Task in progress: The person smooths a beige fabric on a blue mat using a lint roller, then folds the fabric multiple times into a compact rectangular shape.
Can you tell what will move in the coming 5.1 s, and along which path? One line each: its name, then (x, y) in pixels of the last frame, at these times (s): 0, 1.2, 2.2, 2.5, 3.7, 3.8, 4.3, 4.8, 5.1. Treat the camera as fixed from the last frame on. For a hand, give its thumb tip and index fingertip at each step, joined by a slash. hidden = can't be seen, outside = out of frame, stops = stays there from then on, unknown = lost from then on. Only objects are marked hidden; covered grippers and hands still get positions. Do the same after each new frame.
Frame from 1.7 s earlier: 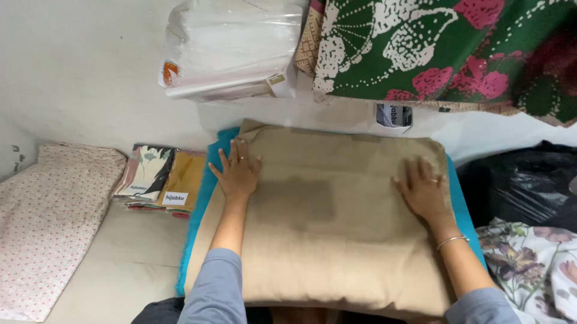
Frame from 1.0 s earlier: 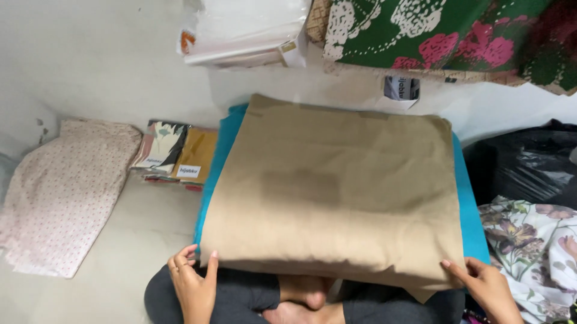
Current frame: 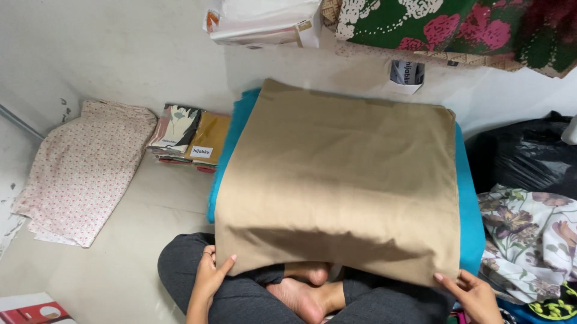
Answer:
beige fabric: (343, 183) (350, 169) stops
grey and white lint roller: (572, 129) (572, 129) (572, 129) outside (325, 118) (333, 126) (284, 96) (283, 92) (297, 120)
left hand: (232, 260)/(221, 249) (312, 143)/(309, 130) (295, 130)/(284, 108) (323, 163)/(316, 139) (278, 142)/(275, 130) (279, 144)/(273, 131) stops
right hand: (442, 281)/(442, 275) (337, 177)/(339, 156) (562, 145)/(549, 136) outside (352, 145)/(348, 123) (369, 151)/(359, 129) (305, 115)/(303, 98) (300, 113)/(301, 97) (313, 149)/(317, 132)

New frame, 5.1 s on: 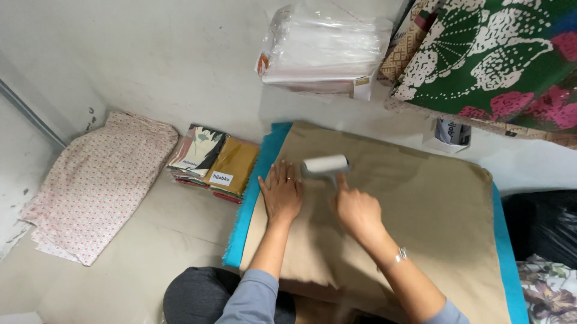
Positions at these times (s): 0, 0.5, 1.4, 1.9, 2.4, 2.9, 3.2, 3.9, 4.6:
grey and white lint roller: (329, 169) (345, 168) (402, 164) (430, 177) (459, 196) (477, 220) (488, 187) (491, 221) (411, 235)
right hand: (339, 198)/(344, 179) (354, 193)/(360, 175) (398, 186)/(410, 177) (422, 198)/(432, 189) (448, 223)/(461, 210) (461, 250)/(478, 234) (473, 209)/(493, 196) (486, 247)/(497, 233) (438, 259)/(430, 232)

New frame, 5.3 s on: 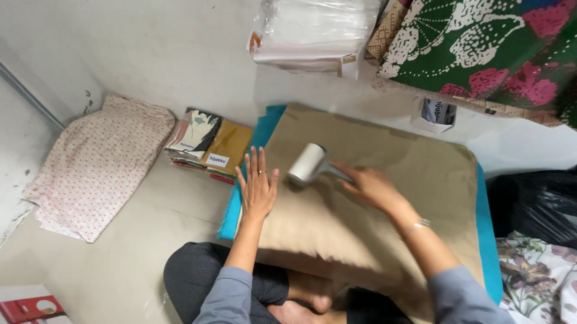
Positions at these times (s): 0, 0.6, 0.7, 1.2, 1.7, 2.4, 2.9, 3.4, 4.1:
grey and white lint roller: (316, 167) (311, 153) (305, 131) (307, 137) (314, 165) (361, 160) (390, 183) (420, 185) (450, 213)
left hand: (276, 171)/(262, 151) (288, 176)/(280, 157) (289, 179)/(282, 158) (289, 177)/(281, 159) (288, 176)/(280, 157) (284, 175)/(279, 157) (284, 176)/(279, 158) (282, 176)/(277, 158) (280, 178)/(274, 159)
right hand: (342, 184)/(335, 168) (324, 181)/(322, 159) (315, 156)/(316, 136) (313, 150)/(319, 150) (325, 190)/(329, 173) (368, 188)/(370, 194) (397, 212)/(407, 193) (420, 207)/(428, 212) (445, 238)/(462, 230)

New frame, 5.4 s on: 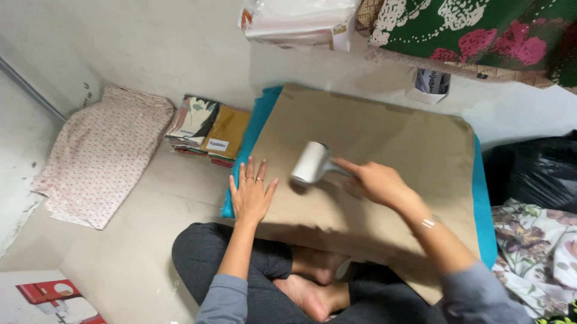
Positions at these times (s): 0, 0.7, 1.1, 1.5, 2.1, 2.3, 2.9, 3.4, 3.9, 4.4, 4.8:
grey and white lint roller: (319, 165) (382, 161) (383, 171) (416, 123) (454, 152) (457, 139) (453, 161) (466, 227) (334, 161) (300, 162) (303, 113)
right hand: (351, 184)/(340, 164) (398, 185)/(399, 167) (389, 199)/(398, 182) (419, 144)/(429, 135) (456, 168)/(472, 159) (461, 155)/(474, 152) (461, 182)/(476, 174) (503, 259)/(501, 234) (368, 174)/(354, 156) (322, 184)/(315, 163) (315, 131)/(314, 117)

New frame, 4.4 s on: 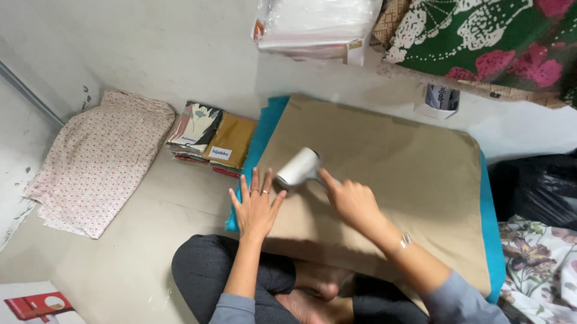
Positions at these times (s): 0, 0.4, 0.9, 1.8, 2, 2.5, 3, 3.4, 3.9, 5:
beige fabric: (370, 191) (370, 191) (370, 191) (370, 191) (370, 191) (370, 191) (369, 202) (374, 203) (372, 200) (374, 222)
grey and white lint roller: (306, 171) (306, 118) (345, 170) (454, 149) (470, 142) outside outside outside stops
left hand: (285, 193)/(270, 172) (287, 196)/(277, 174) (285, 196)/(271, 171) (284, 198)/(274, 175) (284, 199)/(271, 174) (275, 200)/(263, 181) (286, 139)/(274, 128) (297, 126)/(292, 121) (305, 118)/(300, 110) (253, 177)/(265, 177)
right hand: (330, 195)/(322, 173) (322, 140)/(321, 126) (363, 205)/(369, 181) (440, 169)/(449, 176) (450, 163)/(463, 160) outside outside (505, 187)/(501, 183) (469, 163)/(477, 169) (504, 249)/(496, 248)

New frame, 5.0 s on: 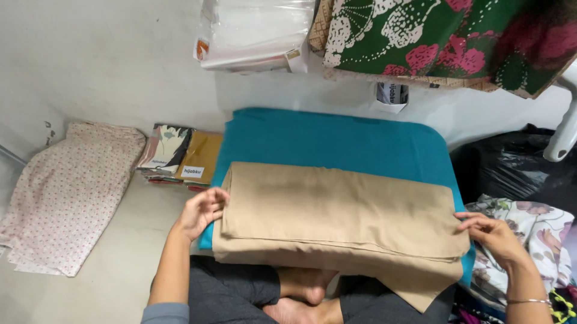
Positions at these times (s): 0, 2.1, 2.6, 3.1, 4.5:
beige fabric: (341, 223) (379, 224) (352, 198) (346, 202) (345, 197)
left hand: (213, 199)/(225, 196) (142, 77)/(114, 78) (229, 120)/(224, 118) (239, 120)/(237, 116) (244, 116)/(247, 113)

